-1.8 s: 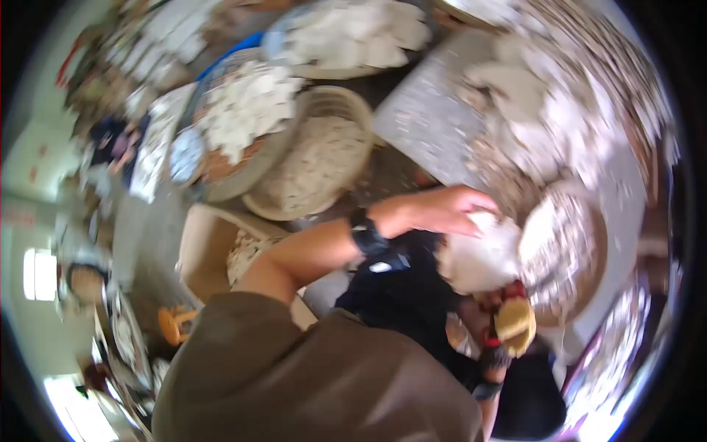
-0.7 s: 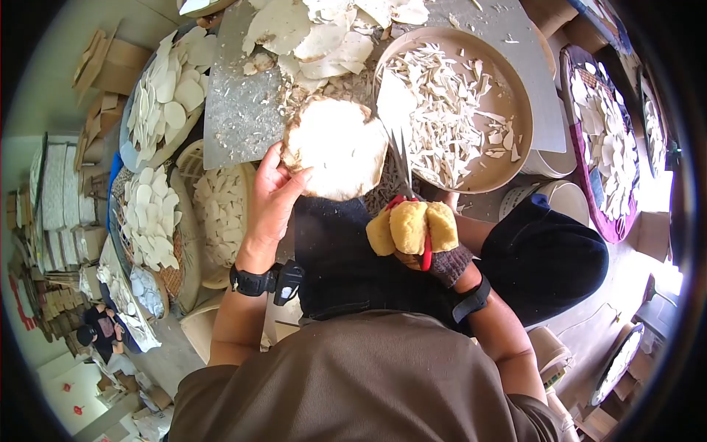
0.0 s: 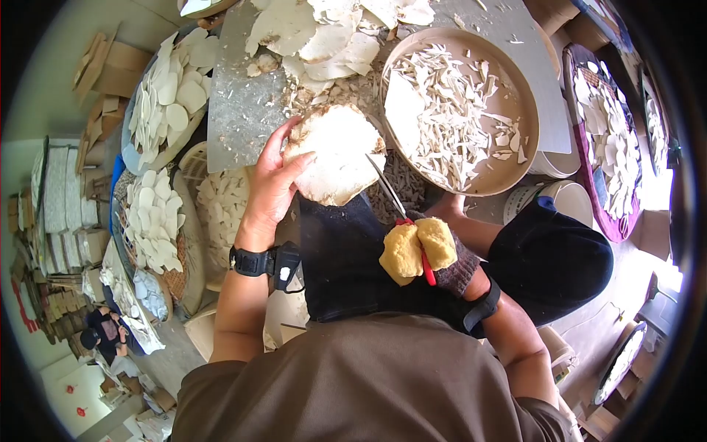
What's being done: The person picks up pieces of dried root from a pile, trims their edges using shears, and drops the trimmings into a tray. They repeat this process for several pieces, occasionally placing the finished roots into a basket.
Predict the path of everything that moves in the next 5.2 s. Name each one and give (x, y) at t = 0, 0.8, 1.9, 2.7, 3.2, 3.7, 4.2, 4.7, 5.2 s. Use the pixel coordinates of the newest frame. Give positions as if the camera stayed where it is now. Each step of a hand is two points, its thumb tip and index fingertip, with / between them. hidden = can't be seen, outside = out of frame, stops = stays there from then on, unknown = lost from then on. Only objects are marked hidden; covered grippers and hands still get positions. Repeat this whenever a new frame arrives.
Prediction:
shears with red, yellow-padded handles: (405, 223) (407, 214) (417, 196) (424, 194) (420, 194) (416, 200) (412, 198) (405, 208) (402, 208)
round dried root slice: (334, 155) (330, 155) (364, 168) (345, 173) (345, 173) (359, 166) (358, 164) (344, 152) (344, 150)
left hand: (312, 156)/(303, 119) (316, 170)/(322, 169) (347, 189)/(341, 158) (346, 193)/(308, 155) (344, 189)/(312, 153) (349, 183)/(326, 146) (337, 173)/(320, 142) (335, 160)/(314, 132) (336, 156)/(314, 128)
right hand: (408, 252)/(401, 229) (425, 223)/(407, 215) (424, 215)/(410, 204) (418, 210)/(414, 198) (418, 225)/(417, 207) (406, 233)/(401, 218) (399, 234)/(395, 212) (396, 235)/(392, 223) (399, 230)/(387, 220)

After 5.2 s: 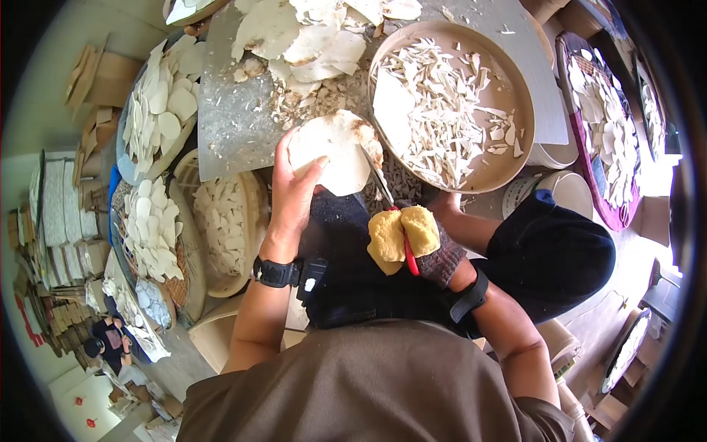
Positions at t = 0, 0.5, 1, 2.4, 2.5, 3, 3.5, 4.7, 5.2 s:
shears with red, yellow-padded handles: (395, 210) (375, 180) (360, 146) (384, 159) (385, 159) (379, 172) (381, 170) (387, 172) (395, 177)
round dried root slice: (334, 152) (316, 136) (296, 107) (311, 122) (318, 126) (317, 133) (318, 131) (291, 128) (284, 145)
left hand: (325, 160)/(302, 132) (305, 143)/(284, 109) (285, 114)/(266, 80) (296, 131)/(285, 108) (300, 132)/(290, 108) (297, 134)/(297, 112) (304, 146)/(288, 121) (273, 136)/(284, 125) (259, 166)/(262, 149)
right hand: (393, 232)/(381, 222) (376, 201)/(361, 202) (361, 170)/(345, 166) (387, 186)/(366, 172) (400, 174)/(377, 164) (378, 203)/(369, 186) (374, 208)/(370, 186) (396, 193)/(383, 176) (408, 197)/(388, 184)

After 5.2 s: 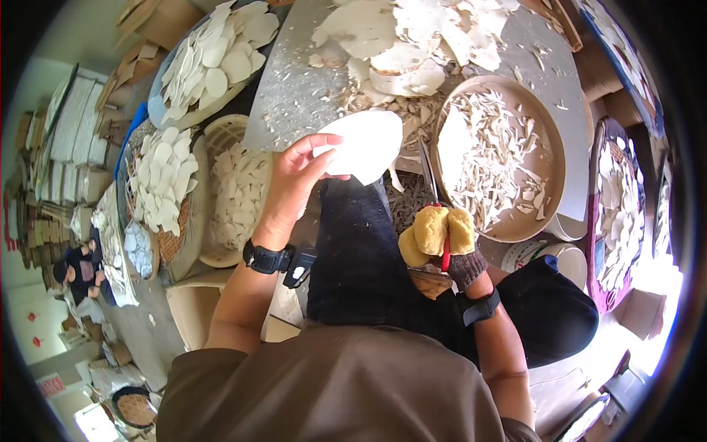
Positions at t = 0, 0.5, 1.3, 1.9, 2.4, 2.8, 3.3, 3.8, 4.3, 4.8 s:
shears with red, yellow-padded handles: (436, 206) (421, 208) (396, 245) (415, 265) (416, 273) (431, 271) (438, 255) (431, 246) (446, 231) (441, 236)
round dried root slice: (361, 145) (381, 166) hidden hidden hidden hidden hidden hidden hidden hidden
angular white root offcut: (452, 144) (452, 144) (452, 144) (452, 144) (468, 172) (473, 165) (312, 82) (314, 76) (198, 304) hidden
thin curved root strip: (394, 179) (394, 179) (394, 179) (438, 173) (478, 140) (454, 184) hidden hidden hidden hidden
left hand: (332, 155)/(338, 140) (372, 179)/(362, 151) (297, 138)/(304, 134) (453, 144)/(446, 131) (460, 154)/(450, 146) (478, 154)/(469, 135) (316, 68)/(317, 65) (319, 74)/(312, 66) (188, 306)/(192, 303) (194, 215)/(188, 211)
right hand: (444, 227)/(427, 210) (419, 232)/(410, 217) (395, 272)/(392, 251) (412, 276)/(410, 258) (406, 277)/(404, 259) (416, 279)/(416, 260) (424, 265)/(422, 256) (420, 257)/(418, 249) (465, 251)/(454, 239) (446, 244)/(433, 236)

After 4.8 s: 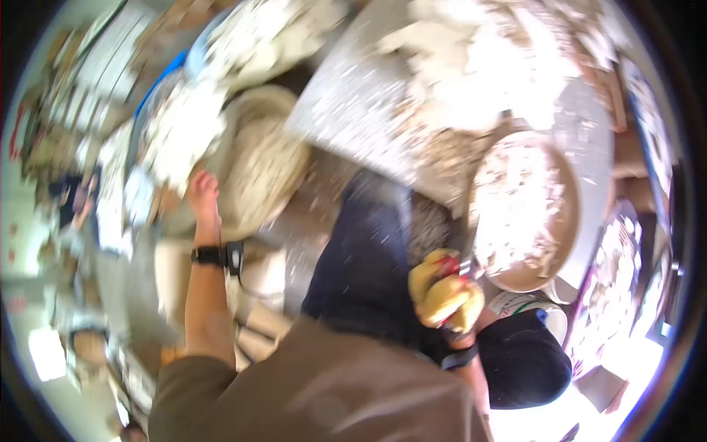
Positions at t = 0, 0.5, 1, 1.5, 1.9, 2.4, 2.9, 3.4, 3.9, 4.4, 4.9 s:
shears with red, yellow-padded handles: (461, 271) (461, 269) (452, 269) (452, 269) (451, 269) (451, 269) (461, 267) (462, 251) (473, 261) (480, 267) (469, 265)
large dried root slice: hidden (523, 25) (523, 25) (511, 37) outside (509, 81) (526, 91) (516, 179) (534, 201) (533, 205) (541, 189)
left hand: (214, 180)/(207, 174) (511, 109)/(525, 58) (450, 118)/(473, 92) (511, 84)/(532, 65) outside (475, 35)/(477, 23) (479, 80)/(478, 69) (468, 140)/(473, 128) (480, 193)/(483, 154) (486, 190)/(493, 162) (492, 166)/(507, 173)
right hand: (464, 279)/(453, 268) (470, 266)/(456, 261) (441, 278)/(443, 266) (442, 281)/(444, 268) (446, 277)/(443, 268) (441, 284)/(441, 273) (449, 282)/(451, 273) (498, 264)/(460, 242) (494, 270)/(468, 251) (490, 296)/(456, 262) (468, 275)/(463, 261)

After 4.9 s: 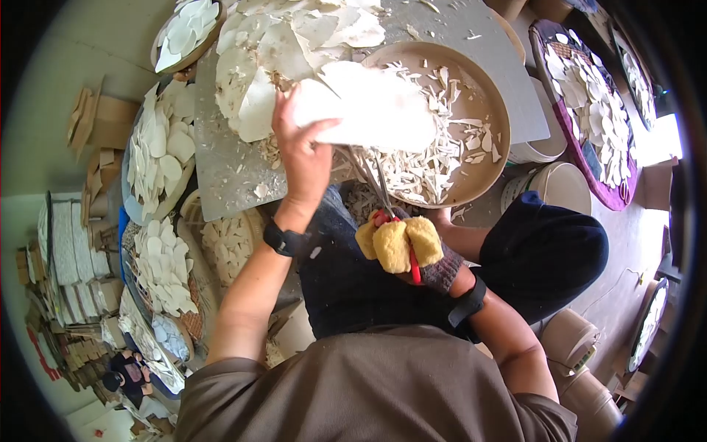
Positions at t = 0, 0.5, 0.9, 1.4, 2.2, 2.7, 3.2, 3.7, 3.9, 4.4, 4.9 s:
shears with red, yellow-padded handles: (392, 218) (392, 216) (395, 216) (391, 211) (391, 210) (382, 206) (374, 217) (371, 221) stops
large dried root slice: (365, 108) (371, 124) (384, 136) (386, 141) (393, 145) (400, 140) stops
small cut piece of white root: hidden hidden hidden hidden (347, 167) (330, 173) (322, 180) (323, 185) (321, 186) (321, 195) (311, 189)
left hand: (329, 128)/(341, 122) (324, 137)/(307, 115) (342, 167)/(314, 139) (344, 167)/(324, 139) (344, 170)/(324, 141) (315, 184)/(303, 162) (311, 188)/(303, 170) (311, 192)/(306, 173) (310, 193)/(306, 174) (313, 199)/(311, 178) (303, 190)/(286, 170)
right hand: (397, 228)/(385, 219) (392, 243)/(383, 232) (391, 242)/(380, 224) (387, 239)/(376, 226) (383, 246)/(376, 229) (379, 234)/(370, 225) (372, 239)/(361, 236) (370, 241)/(359, 238) (369, 242)/(358, 240) (367, 247)/(359, 236) (365, 249)/(357, 239)

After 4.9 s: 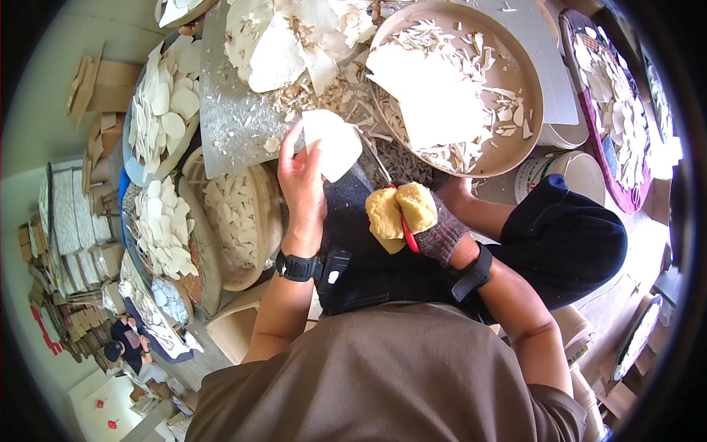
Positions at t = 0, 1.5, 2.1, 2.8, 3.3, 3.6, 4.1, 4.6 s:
shears with red, yellow-padded handles: (392, 187) (403, 188) (422, 280) (414, 278) (424, 229) (412, 219) (402, 214) (401, 188)
large dried root slice: (431, 95) (431, 95) (431, 95) (448, 86) (224, 246) hidden hidden hidden
small cut piece of white root: (331, 144) (347, 165) hidden hidden hidden hidden hidden hidden
left hand: (323, 144)/(303, 121) (340, 157)/(349, 139) (490, 88)/(489, 80) (426, 78)/(420, 73) (213, 266)/(212, 262) (234, 345)/(235, 347) (282, 162)/(280, 150) (274, 92)/(257, 63)
right hand: (388, 215)/(378, 204) (397, 223)/(391, 207) (417, 304)/(407, 282) (409, 294)/(396, 271) (403, 252)/(400, 232) (397, 232)/(393, 214) (388, 214)/(384, 201) (401, 189)/(387, 188)

